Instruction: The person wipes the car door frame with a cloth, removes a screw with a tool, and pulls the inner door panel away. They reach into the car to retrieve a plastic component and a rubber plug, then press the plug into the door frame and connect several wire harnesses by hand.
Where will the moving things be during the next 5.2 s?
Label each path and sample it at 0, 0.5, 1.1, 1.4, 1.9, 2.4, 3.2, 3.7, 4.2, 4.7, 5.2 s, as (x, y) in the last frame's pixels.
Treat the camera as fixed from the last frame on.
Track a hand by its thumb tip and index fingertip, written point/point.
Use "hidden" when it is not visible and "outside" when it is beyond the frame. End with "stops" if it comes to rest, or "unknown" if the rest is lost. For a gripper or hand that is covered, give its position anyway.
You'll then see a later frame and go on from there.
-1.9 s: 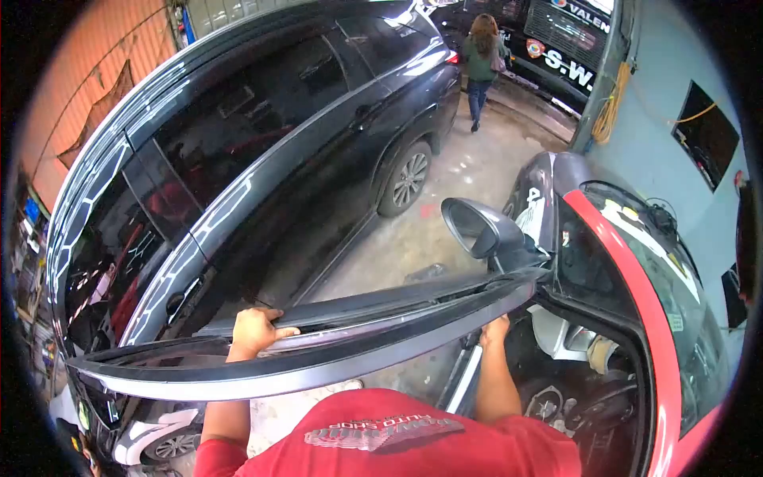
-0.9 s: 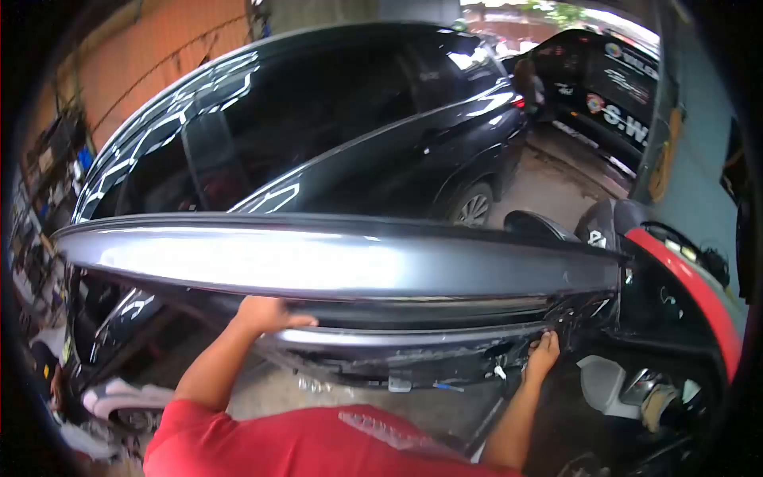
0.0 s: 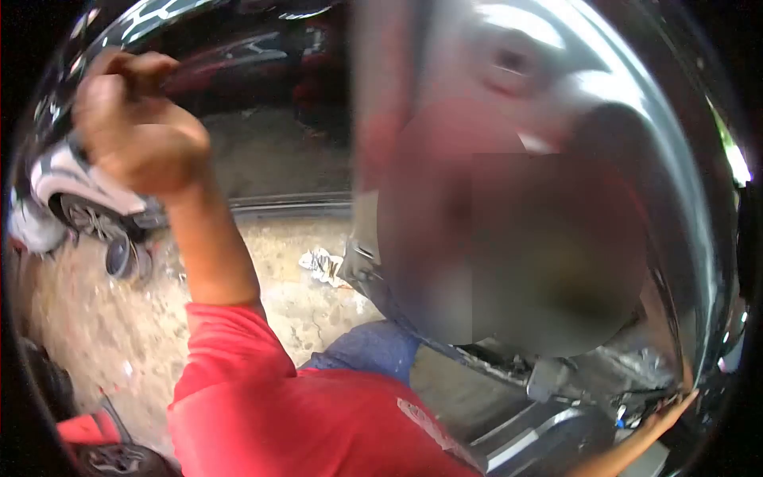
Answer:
stripped gray car door: (536, 322) (595, 333) (594, 326) (612, 318) (607, 315) (591, 317) (598, 301) (591, 289) (580, 277) stops
crumpled printed cloth: (324, 267) (325, 255) (304, 131) (376, 86) (352, 115) (362, 122) (392, 97) (401, 90) (412, 87) (366, 143) hidden
left hand: (109, 81)/(102, 63) (332, 277)/(327, 261) (304, 176)/(309, 156) (357, 117)/(352, 108) (340, 119)/(370, 99) (364, 154)/(371, 108) (394, 120)/(380, 103) (400, 112)/(384, 102) (407, 112)/(394, 103) (328, 138)/(299, 106) outside
right hand: (696, 393)/(685, 390) (705, 380)/(698, 369) (696, 396)/(692, 377) (693, 390)/(684, 370) (698, 392)/(689, 375) (695, 390)/(688, 373) (690, 417)/(687, 397) (689, 423)/(685, 401) (685, 431)/(681, 409) (685, 433)/(678, 412) (656, 435)/(662, 428)

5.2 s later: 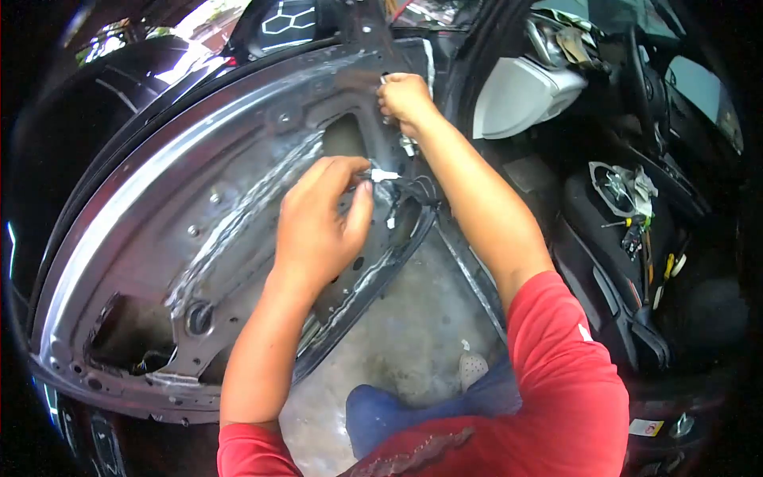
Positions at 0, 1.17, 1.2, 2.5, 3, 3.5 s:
metal socket wrench: (385, 81) (408, 100) stops
left hand: (363, 187)/(365, 164) (410, 105)/(411, 113) (410, 104)/(412, 112) (402, 96)/(410, 111) (399, 89)/(408, 102) (406, 90)/(413, 100)
right hand: (379, 91)/(374, 85) (411, 119)/(415, 103) (410, 118)/(415, 104) (413, 109)/(415, 113) (407, 112)/(418, 103) (412, 111)/(429, 99)

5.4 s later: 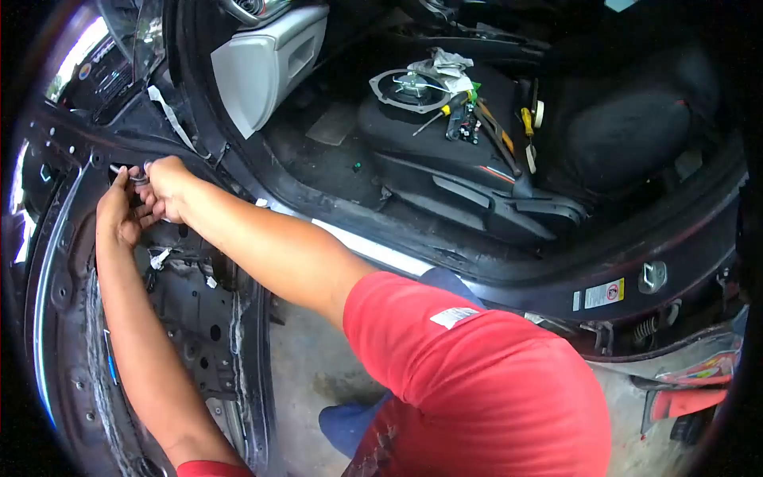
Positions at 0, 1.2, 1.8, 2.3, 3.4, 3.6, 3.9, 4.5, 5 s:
right hand: (145, 165)/(138, 186) (143, 161)/(142, 183) (137, 167)/(135, 189) (142, 166)/(133, 184) (143, 159)/(138, 175) (145, 170)/(139, 176) (136, 172)/(139, 169) (143, 165)/(138, 169) (127, 186)/(126, 163)

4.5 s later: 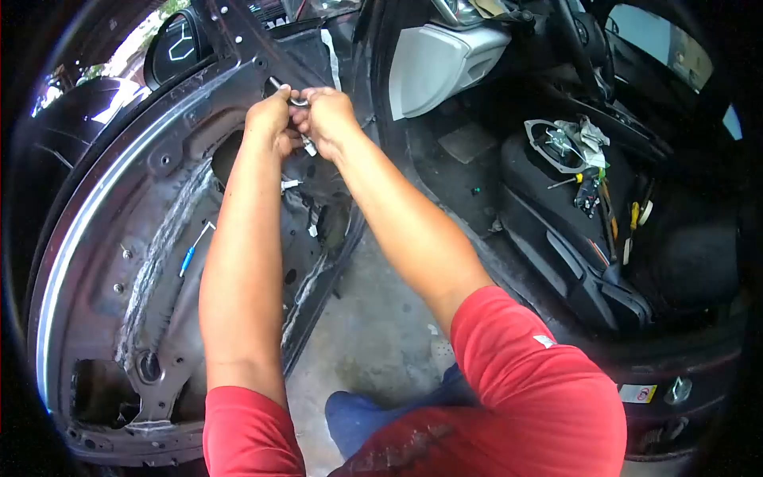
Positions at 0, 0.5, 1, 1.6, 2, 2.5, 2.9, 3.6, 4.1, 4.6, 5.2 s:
metal socket wrench: (290, 97) (283, 92) (280, 89) (274, 95) (279, 97) (289, 106) hidden hidden hidden (282, 92) (361, 105)
left hand: (287, 88)/(299, 97) (274, 84)/(292, 85) (282, 92)/(296, 99) (278, 90)/(294, 97) (297, 122)/(287, 123) (77, 150)/(70, 145) (83, 148)/(73, 162) (82, 155)/(71, 164) (98, 147)/(84, 160) (115, 142)/(99, 147) (85, 175)/(90, 147)
right hand: (308, 93)/(300, 95) (284, 104)/(291, 83) (281, 97)/(279, 87) (280, 107)/(280, 94) (281, 102)/(282, 88) (293, 121)/(290, 112) (295, 121)/(296, 113) (291, 110)/(289, 101) (286, 111)/(284, 102) (284, 97)/(285, 94) (271, 85)/(277, 99)

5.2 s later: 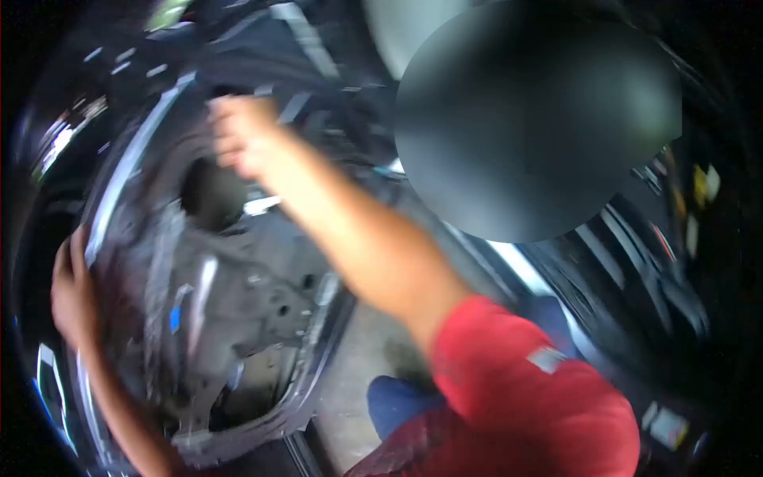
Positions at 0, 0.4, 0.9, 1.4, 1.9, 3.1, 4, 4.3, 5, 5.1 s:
metal socket wrench: (315, 93) (403, 98) (676, 181) hidden hidden hidden hidden hidden hidden hidden
round car speaker: (607, 98) (607, 98) (607, 98) (607, 98) (607, 98) (607, 98) (607, 98) (605, 90) (598, 55) (593, 58)
left hand: (75, 259)/(72, 231) (78, 250)/(55, 244) outside outside (463, 346)/(481, 318) (321, 330)/(337, 318) (276, 349)/(289, 340) (273, 333)/(288, 321) (246, 307)/(267, 303) (250, 304)/(276, 291)
right hand: (215, 99)/(224, 113) (425, 122)/(426, 117) (679, 198)/(683, 184) (658, 188)/(666, 181) (662, 197)/(669, 192) (662, 136)/(661, 136) (688, 199)/(690, 207) (624, 92)/(637, 107) (601, 88)/(598, 88) (608, 97)/(604, 101)

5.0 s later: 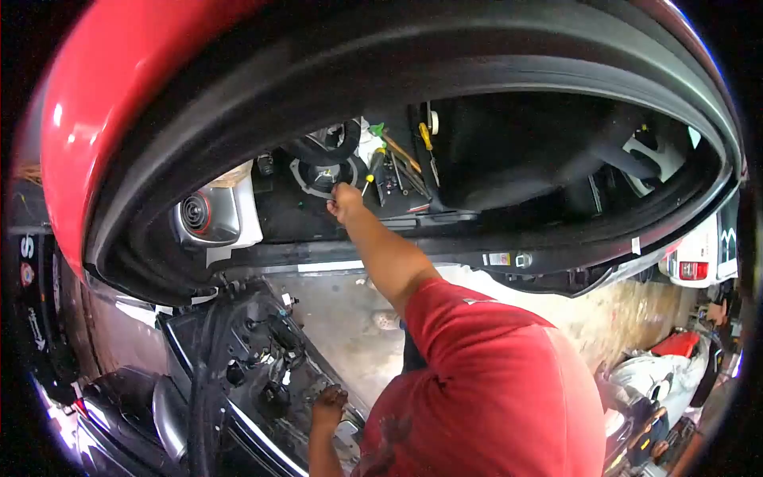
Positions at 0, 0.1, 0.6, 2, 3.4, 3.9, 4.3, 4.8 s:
round car speaker: (323, 172) (323, 181) (331, 186) stops
black plastic switch panel: (384, 176) (384, 176) (384, 176) (382, 178) (381, 289) (390, 287) (415, 281) (421, 287)
flat metal pry tool: (409, 176) (409, 176) (408, 173) hidden (421, 148) (416, 147) (390, 150) (392, 155)
left hand: (344, 394)/(341, 389) (345, 391)/(341, 383) (359, 320)/(352, 310) (364, 167)/(361, 168) (374, 301)/(368, 293) (383, 298)/(378, 291) (408, 293)/(402, 286) (412, 300)/(406, 293)
right hand: (335, 187)/(333, 188) (341, 190)/(340, 192) (399, 193)/(408, 185) (410, 149)/(411, 146) (427, 158)/(426, 162) (408, 152)/(416, 149) (386, 158)/(398, 149) (431, 173)/(433, 174)

